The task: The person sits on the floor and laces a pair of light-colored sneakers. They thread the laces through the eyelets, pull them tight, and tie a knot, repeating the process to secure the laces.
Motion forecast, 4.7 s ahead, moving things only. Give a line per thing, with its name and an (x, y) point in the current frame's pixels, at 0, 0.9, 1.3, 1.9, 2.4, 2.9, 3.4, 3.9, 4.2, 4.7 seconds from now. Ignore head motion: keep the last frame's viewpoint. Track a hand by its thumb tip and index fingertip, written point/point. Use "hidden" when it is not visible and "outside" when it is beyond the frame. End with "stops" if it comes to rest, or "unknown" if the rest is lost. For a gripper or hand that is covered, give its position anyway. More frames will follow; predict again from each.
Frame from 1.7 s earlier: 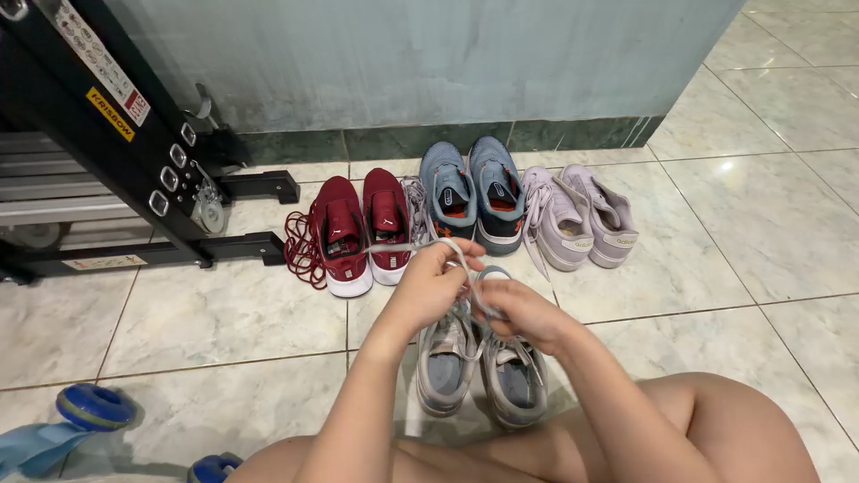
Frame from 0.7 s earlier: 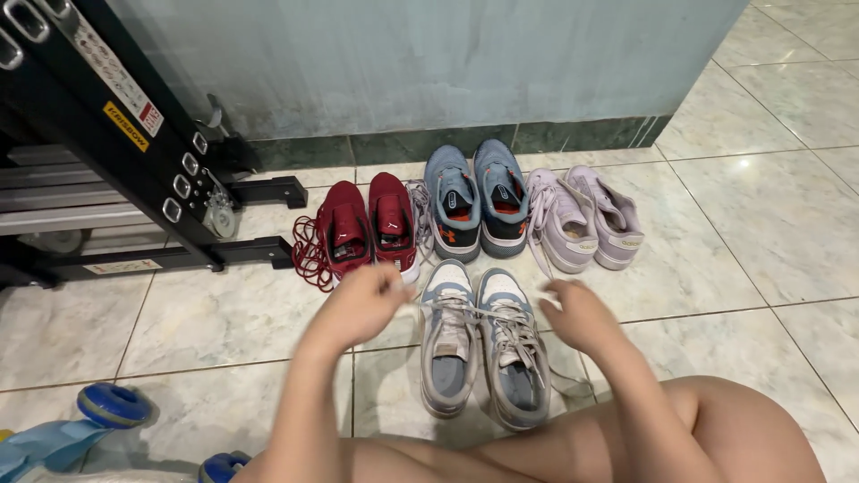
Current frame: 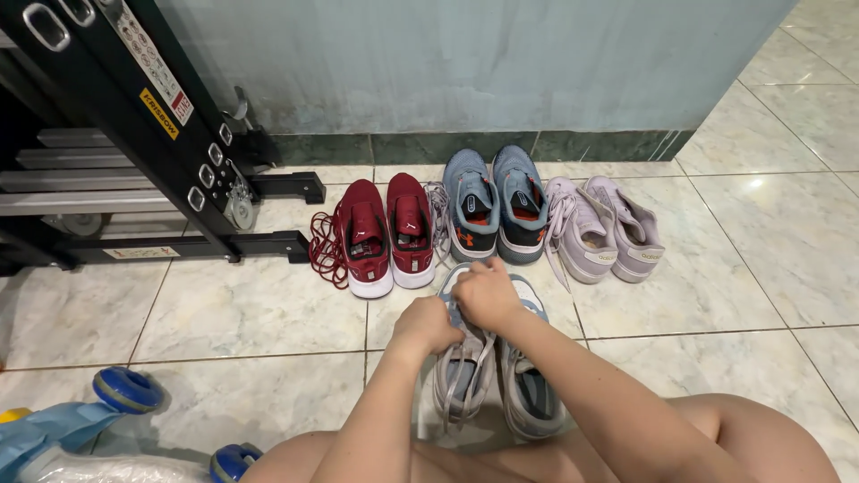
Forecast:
light gray flat shoelace: (464, 326) (474, 297) (467, 312) (479, 299) (466, 316) (469, 300) (466, 310) stops
right hand: (466, 299)/(465, 300) (501, 250)/(500, 244) (464, 302)/(459, 303) (513, 248)/(517, 231) (461, 302)/(458, 298) (481, 277)/(466, 258) (468, 297)/(461, 290) (461, 301)/(440, 293) (464, 294)/(458, 287) (462, 305)/(452, 304)

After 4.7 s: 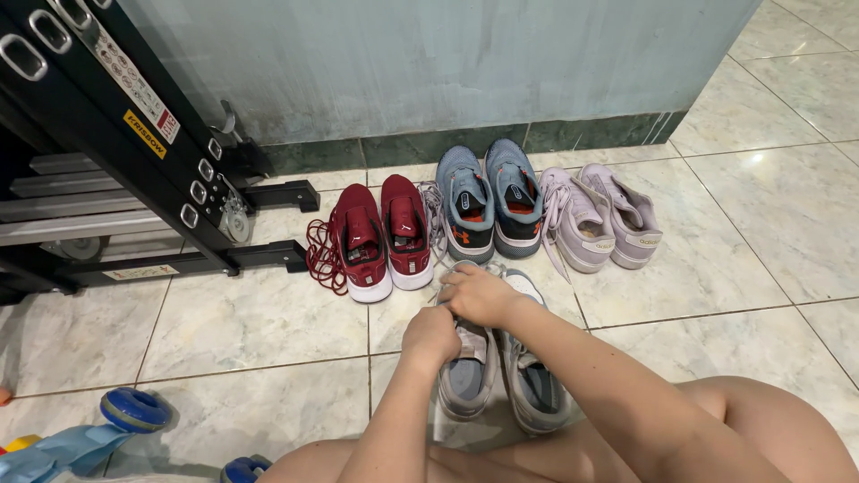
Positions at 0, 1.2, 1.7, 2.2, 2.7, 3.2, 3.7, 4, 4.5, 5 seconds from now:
light gray flat shoelace: (463, 315) (639, 298) (460, 301) (448, 313) (477, 319) (476, 314) (476, 312) (473, 307) stops
left hand: (443, 341)/(443, 331) (472, 330)/(483, 302) (327, 237)/(327, 234) (370, 329)/(373, 333) (468, 326)/(453, 292) (457, 322)/(449, 304) (452, 326)/(466, 319) (473, 347)/(463, 333) (504, 372)/(462, 322) (503, 371)/(464, 321)
right hand: (459, 309)/(449, 308) (848, 237)/(854, 240) (698, 270)/(685, 260) (497, 305)/(480, 277) (484, 300)/(487, 300) (483, 304)/(489, 304) (484, 294)/(491, 300) (487, 311)/(487, 303) (479, 273)/(482, 266) (499, 317)/(498, 312)

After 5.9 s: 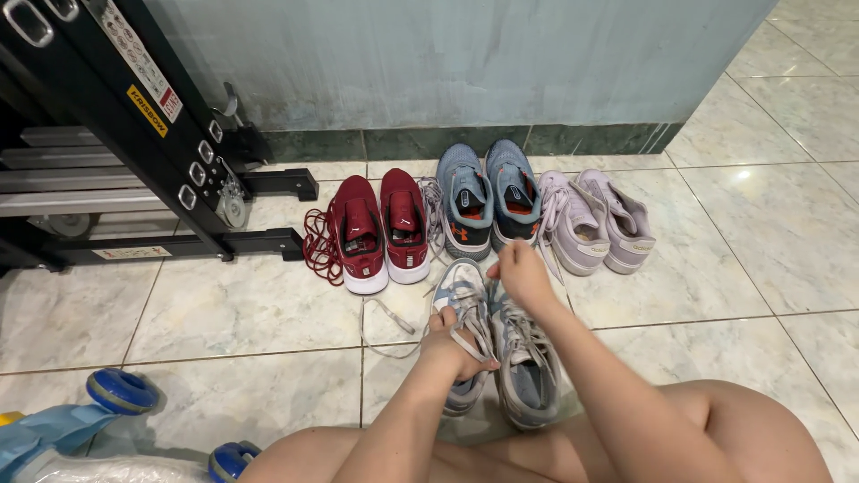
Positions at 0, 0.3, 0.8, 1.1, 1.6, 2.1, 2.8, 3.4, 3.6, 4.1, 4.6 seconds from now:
light gray flat shoelace: (472, 306) (471, 306) (475, 285) (472, 280) (473, 291) (482, 291) (483, 290) (469, 302) (465, 305) (471, 293) (464, 300)
left hand: (497, 369)/(468, 331) (499, 368)/(465, 323) (499, 363)/(463, 315) (498, 363)/(462, 315) (499, 363)/(462, 315) (501, 365)/(464, 316) (497, 365)/(464, 317) (456, 337)/(451, 320) (472, 335)/(457, 326) (462, 324)/(444, 324) (456, 337)/(443, 327)
right hand: (503, 247)/(499, 255) (486, 304)/(487, 298) (503, 223)/(503, 232) (498, 236)/(497, 227) (500, 281)/(498, 280) (514, 271)/(506, 256) (508, 265)/(504, 270) (472, 305)/(462, 294) (468, 299)/(466, 295) (480, 266)/(479, 269) (455, 292)/(452, 287)

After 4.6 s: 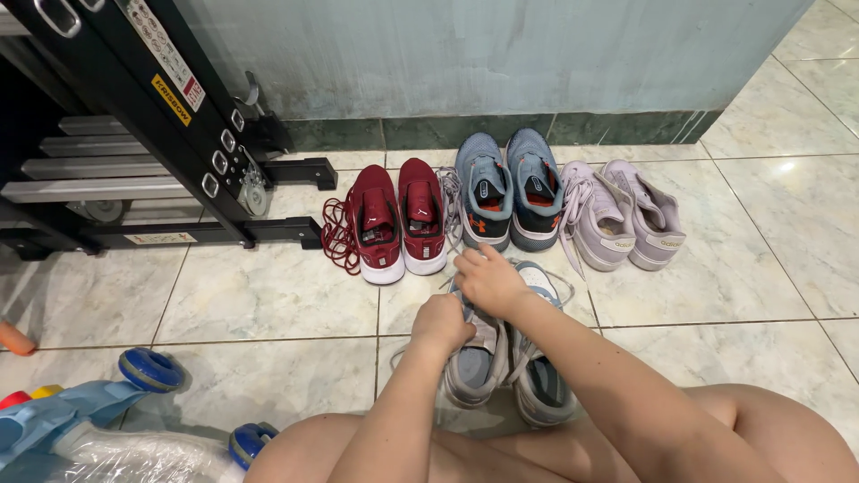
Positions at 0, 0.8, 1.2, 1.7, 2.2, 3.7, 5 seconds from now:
light gray flat shoelace: (479, 295) (480, 295) (500, 279) (481, 300) (483, 300) (516, 292) (493, 309)
left hand: (469, 332)/(456, 321) (469, 333)/(456, 321) (467, 327)/(456, 320) (469, 330)/(460, 318) (468, 330)/(458, 319) (461, 325)/(459, 319) (455, 319)/(471, 299)
right hand: (470, 286)/(466, 282) (475, 289)/(475, 291) (531, 209)/(530, 208) (473, 296)/(471, 296) (479, 288)/(472, 289) (519, 233)/(515, 237) (482, 300)/(491, 290)

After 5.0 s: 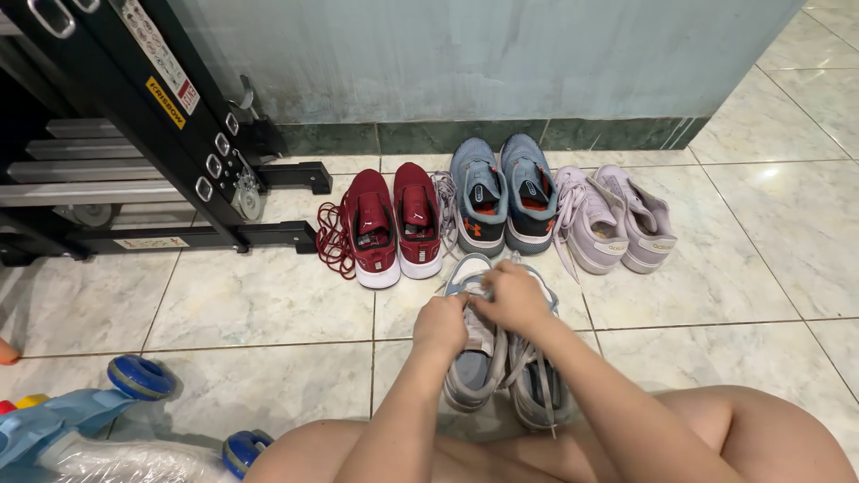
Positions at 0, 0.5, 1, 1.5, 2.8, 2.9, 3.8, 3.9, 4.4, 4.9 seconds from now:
light gray flat shoelace: (491, 311) (492, 311) (508, 340) (484, 315) (487, 365) (494, 366) (494, 359) (497, 361) (496, 371) (495, 357)
left hand: (453, 321)/(469, 301) (452, 318)/(465, 299) (449, 319)/(464, 292) (446, 326)/(455, 283) (447, 322)/(448, 314) stops
right hand: (480, 302)/(489, 292) (486, 311)/(482, 308) (558, 395)/(557, 393) (474, 304)/(468, 279) outside (553, 476)/(547, 475) (477, 302)/(475, 300) (476, 302)/(472, 300) (515, 384)/(510, 387) (487, 320)/(494, 315)

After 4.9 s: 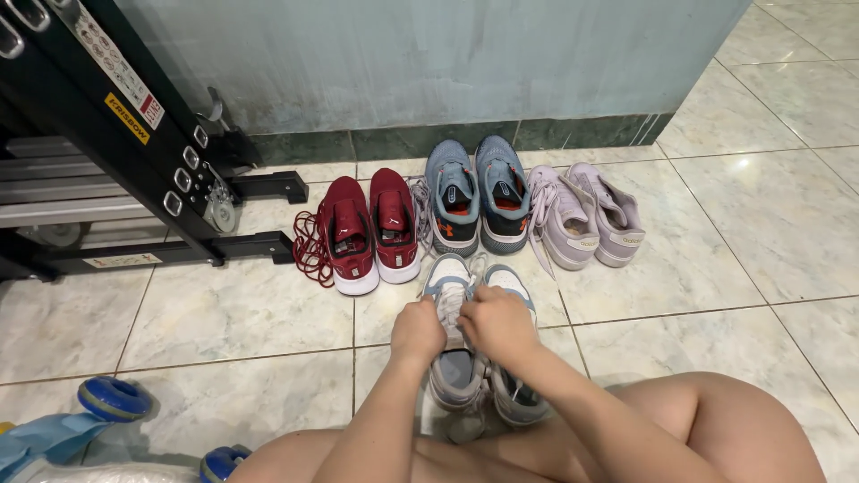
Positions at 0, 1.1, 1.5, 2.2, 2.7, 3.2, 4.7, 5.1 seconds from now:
light gray flat shoelace: (474, 358) (466, 388) (471, 390) (469, 381) (470, 389) (477, 378) (347, 294) (388, 347)
left hand: (430, 323)/(429, 311) (434, 332)/(441, 289) (437, 327)/(442, 288) (433, 328)/(442, 285) (435, 326)/(444, 286) (440, 322)/(449, 294) (340, 253)/(353, 257) (444, 328)/(442, 294)
right hand: (464, 322)/(471, 317) (462, 338)/(468, 335) (461, 306)/(464, 299) (481, 416)/(494, 412) (469, 314)/(471, 307) (477, 302)/(473, 306) (537, 356)/(546, 347) (543, 326)/(543, 322)

